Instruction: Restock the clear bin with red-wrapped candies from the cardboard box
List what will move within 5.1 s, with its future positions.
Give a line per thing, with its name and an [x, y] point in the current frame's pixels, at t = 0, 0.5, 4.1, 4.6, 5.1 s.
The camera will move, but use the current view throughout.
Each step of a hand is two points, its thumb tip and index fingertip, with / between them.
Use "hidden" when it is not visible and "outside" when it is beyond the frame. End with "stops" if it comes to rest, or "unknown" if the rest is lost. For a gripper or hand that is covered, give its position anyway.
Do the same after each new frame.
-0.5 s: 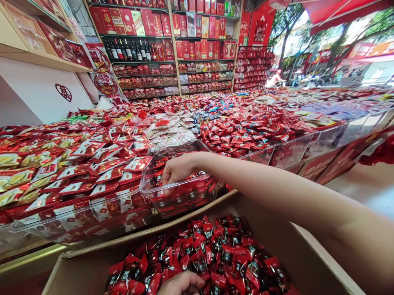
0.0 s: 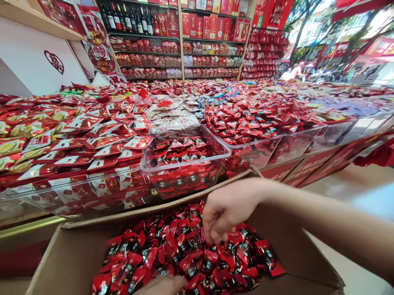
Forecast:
right hand: [218, 237]/[213, 247] [204, 228]/[204, 220] unknown

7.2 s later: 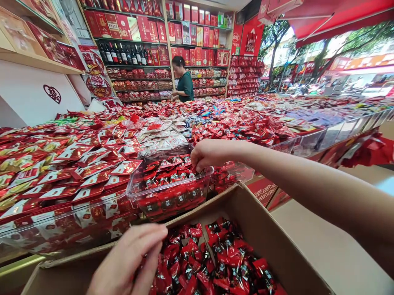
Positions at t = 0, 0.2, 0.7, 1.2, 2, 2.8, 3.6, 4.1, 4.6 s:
left hand: [160, 243]/[171, 224] [178, 183]/[183, 180] [192, 189]/[185, 189] [190, 187]/[183, 188] [195, 188]/[186, 189] [190, 188]/[185, 189] unknown
right hand: [200, 170]/[196, 169] [199, 172]/[195, 171] [197, 162]/[194, 160] [199, 171]/[194, 170] [195, 165]/[191, 163] [197, 164]/[193, 162] [195, 166]/[191, 165] stops

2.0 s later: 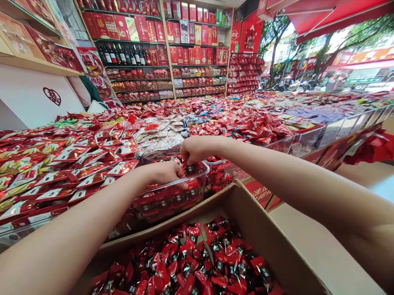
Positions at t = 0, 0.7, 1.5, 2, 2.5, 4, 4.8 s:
right hand: [190, 165]/[186, 163] [192, 165]/[188, 162] [190, 167]/[187, 165] [191, 167]/[187, 166] [190, 169]/[187, 167] [188, 167]/[183, 165] [187, 176]/[180, 180]

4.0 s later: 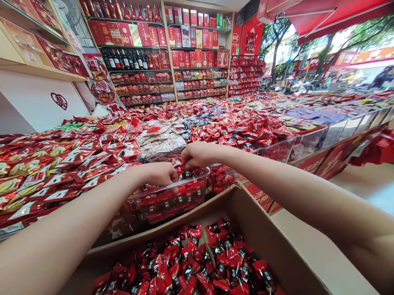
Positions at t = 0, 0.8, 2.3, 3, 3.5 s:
left hand: [179, 193]/[173, 192] [173, 197]/[169, 196] [175, 194]/[165, 193] [174, 195]/[170, 194] [175, 195]/[169, 195]
right hand: [189, 169]/[185, 167] [188, 178]/[182, 181] [189, 195]/[187, 188] [195, 187]/[193, 186] [193, 179]/[192, 183]

